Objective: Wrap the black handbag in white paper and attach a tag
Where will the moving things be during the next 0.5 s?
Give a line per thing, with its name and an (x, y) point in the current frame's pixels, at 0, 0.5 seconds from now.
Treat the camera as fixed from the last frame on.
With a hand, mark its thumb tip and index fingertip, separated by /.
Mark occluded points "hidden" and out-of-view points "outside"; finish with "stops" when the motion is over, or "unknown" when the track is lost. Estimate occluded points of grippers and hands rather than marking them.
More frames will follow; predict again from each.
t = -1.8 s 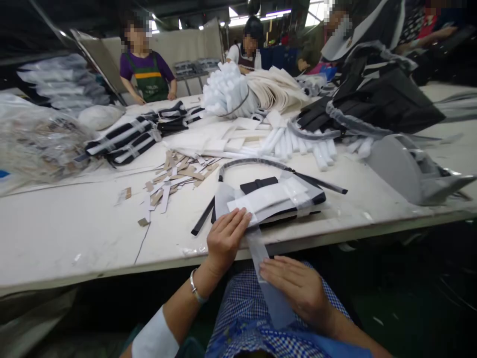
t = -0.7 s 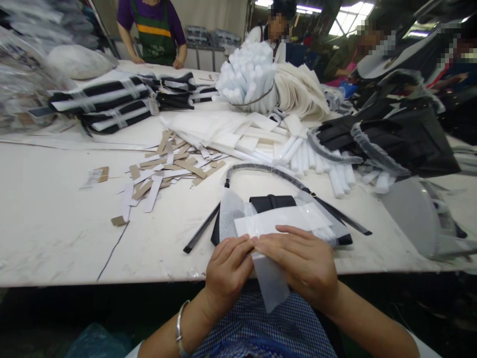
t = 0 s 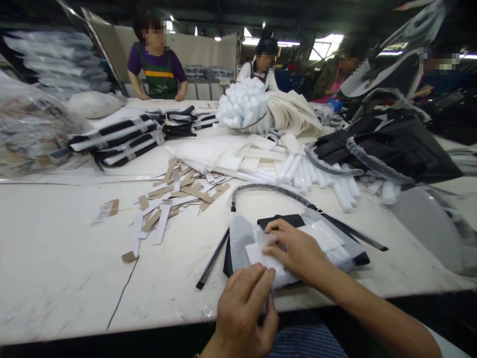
left hand: (265, 296)/(274, 272) (289, 303)/(275, 269)
right hand: (266, 246)/(267, 244) (257, 241)/(255, 216)

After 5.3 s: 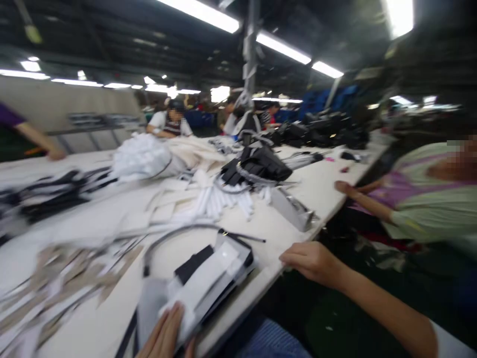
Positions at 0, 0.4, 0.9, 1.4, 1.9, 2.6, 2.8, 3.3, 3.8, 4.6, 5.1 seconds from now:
black handbag wrapped in white paper: hidden (203, 280) (210, 280) (210, 280) (212, 279) (212, 280) (213, 281) (210, 281) stops
translucent white paper strip: hidden (180, 311) (171, 303) (169, 302) (184, 309) (185, 312) (186, 312) (180, 311) (175, 309) (175, 303) (177, 301)
piece of clear tape: hidden (205, 305) (178, 309) (172, 311) (184, 305) hidden hidden hidden hidden hidden hidden
right hand: (288, 261)/(281, 264) (211, 298)/(209, 298) (184, 314)/(190, 300) (184, 317)/(187, 304) (178, 300)/(179, 296) (180, 303)/(179, 298) (180, 303)/(178, 299) (181, 304)/(181, 294) (168, 308)/(172, 285) (164, 287)/(160, 276) (165, 286)/(171, 284)

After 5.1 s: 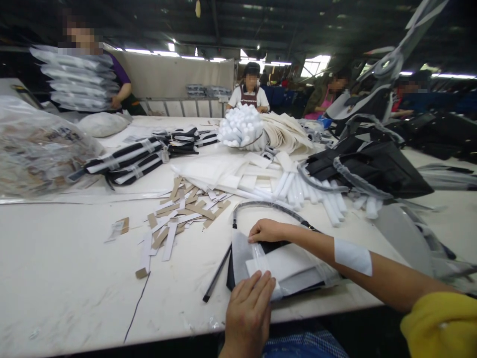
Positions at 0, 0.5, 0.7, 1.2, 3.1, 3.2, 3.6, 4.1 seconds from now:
black handbag wrapped in white paper: (282, 265) (278, 268) (276, 268) (283, 264) hidden hidden (304, 220) (268, 246)
translucent white paper strip: (261, 262) (262, 263) (261, 262) (270, 274) hidden hidden hidden hidden
coiled wrapped shoulder strap: hidden hidden hidden hidden (270, 151) (269, 153) (316, 133) (354, 254)
left hand: (264, 298)/(276, 279) (266, 296)/(276, 278) (265, 296)/(276, 279) (252, 287)/(251, 266) unknown
right hand: (249, 243)/(251, 244) (251, 247)/(253, 245) (247, 239)/(251, 243) (330, 244)/(322, 229) (268, 152)/(269, 151) (269, 151)/(271, 151) (320, 135)/(313, 137) (361, 256)/(326, 250)

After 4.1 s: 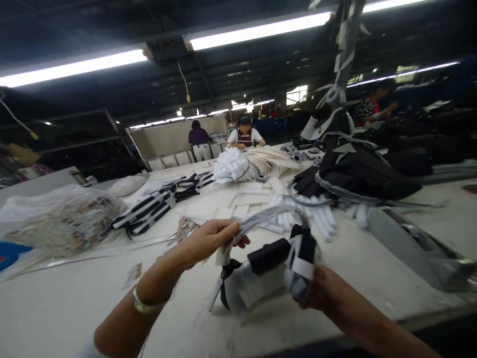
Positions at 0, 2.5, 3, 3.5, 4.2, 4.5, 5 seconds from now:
black handbag wrapped in white paper: (259, 273) hidden hidden (257, 269) (256, 279) stops
coiled wrapped shoulder strap: (301, 265) hidden hidden (261, 231) (261, 238) (262, 234) (259, 233)
brown and white cardboard strip: hidden (434, 237) (443, 233) (366, 230) (272, 246) (261, 236) (253, 233)
right hand: (299, 265)/(285, 265) (456, 249)/(463, 251) (459, 243)/(463, 245) (387, 241)/(381, 246) (285, 252)/(279, 253) (266, 238)/(261, 248) (262, 231)/(251, 239)

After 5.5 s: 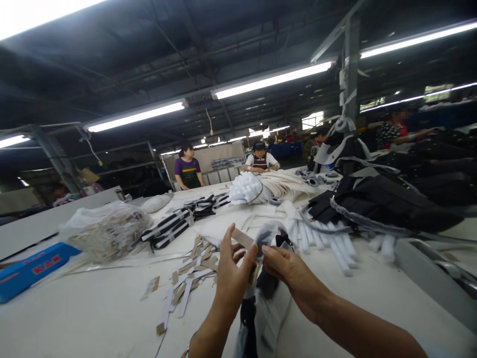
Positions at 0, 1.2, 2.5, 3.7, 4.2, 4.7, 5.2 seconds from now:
black handbag wrapped in white paper: (268, 303) (268, 318) (279, 318) hidden hidden (275, 280) (263, 308)
coiled wrapped shoulder strap: (259, 251) (262, 260) hidden hidden hidden (260, 252) (264, 263)
brown and white cardboard strip: (243, 239) (257, 247) (258, 248) hidden hidden (255, 253) (265, 254)
piece of clear tape: hidden hidden hidden hidden outside (425, 300) (269, 257)
left hand: (254, 244)/(235, 227) (257, 250)/(256, 240) (261, 267)/(253, 239) unknown
right hand: (263, 247)/(253, 253) (264, 251)/(260, 254) (260, 255)/(260, 252) (476, 275)/outside outside (433, 301)/(426, 302) (268, 258)/(270, 268)

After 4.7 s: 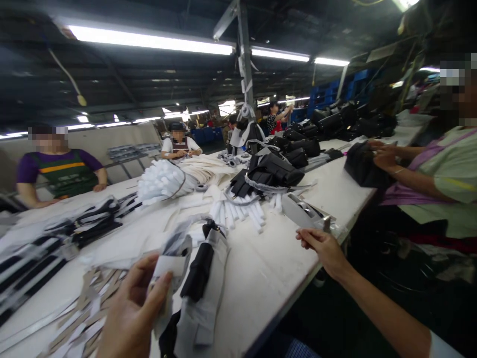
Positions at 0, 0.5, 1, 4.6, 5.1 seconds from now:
black handbag wrapped in white paper: (200, 283) outside outside outside outside
coiled wrapped shoulder strap: (177, 261) (155, 298) (167, 291) (88, 339) (88, 339)
brown and white cardboard strip: (171, 266) (177, 266) (184, 269) (147, 278) (147, 278)
piece of clear tape: (298, 233) (183, 269) (191, 269) hidden hidden
left hand: (170, 268)/(161, 254) (184, 272)/(174, 257) (188, 275)/(180, 260) outside outside
right hand: (301, 232)/(298, 233) (180, 274)/(187, 281) (183, 272)/(202, 275) unknown

